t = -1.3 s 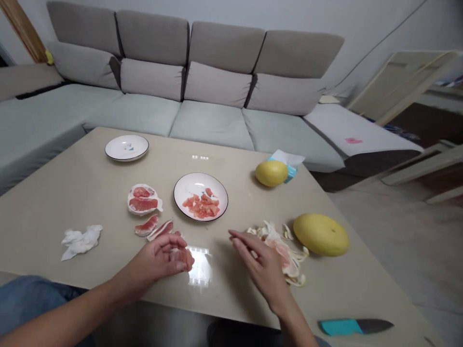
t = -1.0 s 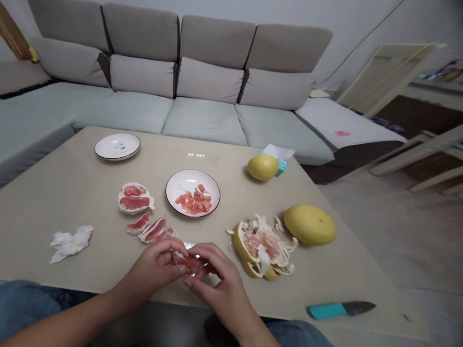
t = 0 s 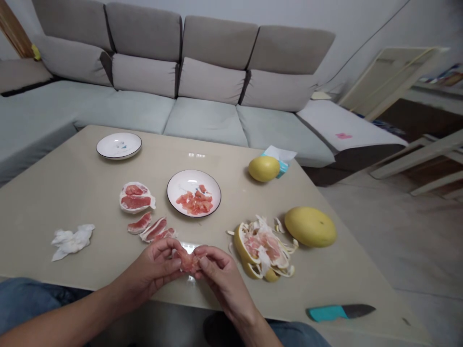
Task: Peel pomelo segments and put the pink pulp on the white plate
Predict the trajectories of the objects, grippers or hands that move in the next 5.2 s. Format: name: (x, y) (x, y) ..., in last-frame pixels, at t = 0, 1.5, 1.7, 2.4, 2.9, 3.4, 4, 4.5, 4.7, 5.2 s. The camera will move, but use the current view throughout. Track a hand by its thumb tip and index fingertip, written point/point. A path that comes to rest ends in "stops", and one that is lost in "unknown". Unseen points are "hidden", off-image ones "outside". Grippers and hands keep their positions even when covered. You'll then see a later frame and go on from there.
pink pomelo segment piece: (189, 261) (184, 259) (187, 257) (182, 265) (176, 260) (173, 263) (176, 255) (178, 266) stops
left hand: (184, 261)/(181, 255) (174, 247)/(172, 258) (175, 252)/(171, 263) (180, 274)/(181, 259) (178, 264)/(178, 255) (177, 268)/(181, 257) (176, 263)/(179, 243) (183, 281)/(183, 257) (183, 284)/(184, 257) (184, 284)/(184, 259)
right hand: (199, 259)/(195, 254) (192, 258)/(192, 252) (198, 252)/(199, 248) (186, 260)/(186, 258) (199, 247)/(200, 246) (200, 211)/(192, 207) (200, 247)/(195, 247) (183, 275)/(181, 278) (183, 276)/(181, 281) (187, 278)/(184, 282)

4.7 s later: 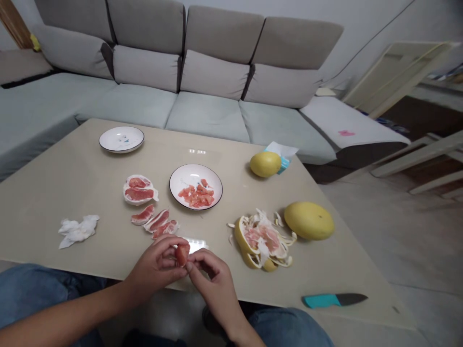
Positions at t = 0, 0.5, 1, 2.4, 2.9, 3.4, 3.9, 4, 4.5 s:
left hand: (187, 270)/(187, 246) (188, 270)/(187, 247) (186, 262)/(185, 243) (185, 266)/(186, 244) (187, 263)/(186, 246) (186, 262)/(186, 245) (184, 259)/(188, 248) (183, 259)/(189, 249) (186, 261)/(190, 248)
right hand: (187, 262)/(184, 268) (190, 265)/(187, 268) (189, 259)/(187, 261) (198, 262)/(192, 264) (188, 266)/(188, 266) (189, 263)/(188, 273) (198, 261)/(199, 273) (200, 260)/(201, 273) (183, 278)/(191, 248)

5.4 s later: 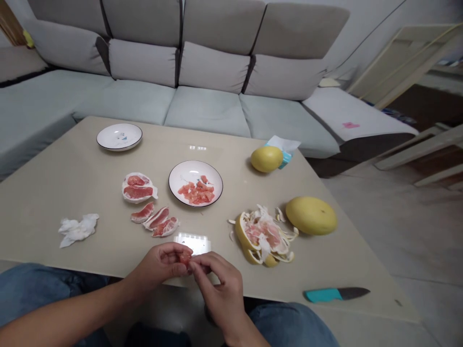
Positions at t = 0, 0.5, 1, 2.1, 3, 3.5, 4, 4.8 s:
left hand: (188, 269)/(190, 255) (188, 269)/(189, 256) (187, 266)/(189, 260) (187, 275)/(190, 261) (183, 263)/(190, 254) (179, 255)/(185, 249) (182, 257)/(182, 249) (182, 253)/(186, 249)
right hand: (194, 263)/(189, 267) (193, 262)/(189, 267) (197, 273)/(189, 270) (186, 275)/(194, 283) (199, 265)/(203, 285) (241, 240)/(235, 228) (264, 229)/(262, 228) (201, 251)/(196, 251)

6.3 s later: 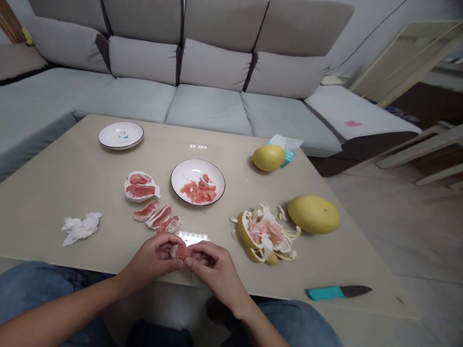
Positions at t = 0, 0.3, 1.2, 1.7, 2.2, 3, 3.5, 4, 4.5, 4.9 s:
pink pomelo segment piece: (181, 253) (179, 251) (182, 253) (176, 244) (177, 247) (182, 249) (184, 253) (180, 248) (178, 251) (179, 255)
left hand: (186, 262)/(185, 248) (185, 261)/(185, 246) (183, 250)/(186, 245) (175, 239)/(178, 234) (177, 243)/(180, 240) (183, 253)/(184, 245) (183, 251)/(184, 247) (180, 245)/(184, 241) (184, 261)/(181, 239) (187, 265)/(184, 253)
right hand: (185, 259)/(184, 253) (184, 257)/(183, 253) (192, 253)/(187, 254) (206, 199)/(205, 196) (190, 249)/(187, 240) (193, 255)/(189, 254) (194, 257)/(189, 256) (206, 248)/(200, 250) (199, 247)/(197, 235) (184, 260)/(184, 254)

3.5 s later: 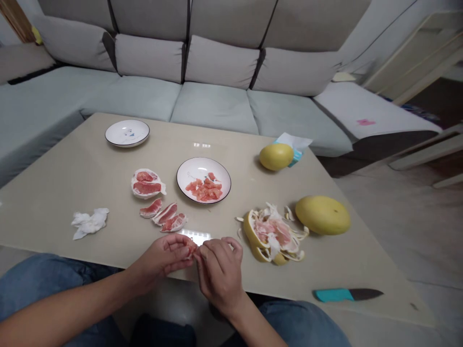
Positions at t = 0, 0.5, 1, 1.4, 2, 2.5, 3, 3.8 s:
left hand: (190, 248)/(191, 244) (187, 241)/(191, 238) (191, 257)/(188, 236) (194, 262)/(191, 250) (192, 260)/(192, 249) (190, 254)/(189, 245) (189, 256)/(187, 247) (185, 241)/(188, 235)
right hand: (201, 254)/(196, 253) (213, 246)/(207, 247) (206, 244)/(204, 233) (192, 257)/(191, 251) (194, 254)/(192, 253) (199, 249)/(196, 246) (194, 253)/(195, 244) (207, 245)/(199, 235)

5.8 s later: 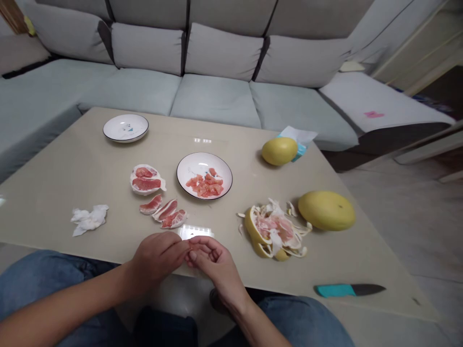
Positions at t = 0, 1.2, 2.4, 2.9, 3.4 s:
pink pomelo segment piece: (191, 253) (188, 250) (188, 253) (188, 251) (212, 231)
left hand: (184, 250)/(187, 251) (182, 249)/(183, 250) (184, 253)/(185, 257) (180, 243)/(183, 248) (180, 239)/(188, 241)
right hand: (190, 252)/(190, 242) (192, 250)/(189, 242) (190, 250)/(188, 252) (193, 253)/(190, 250) (210, 236)/(213, 226)

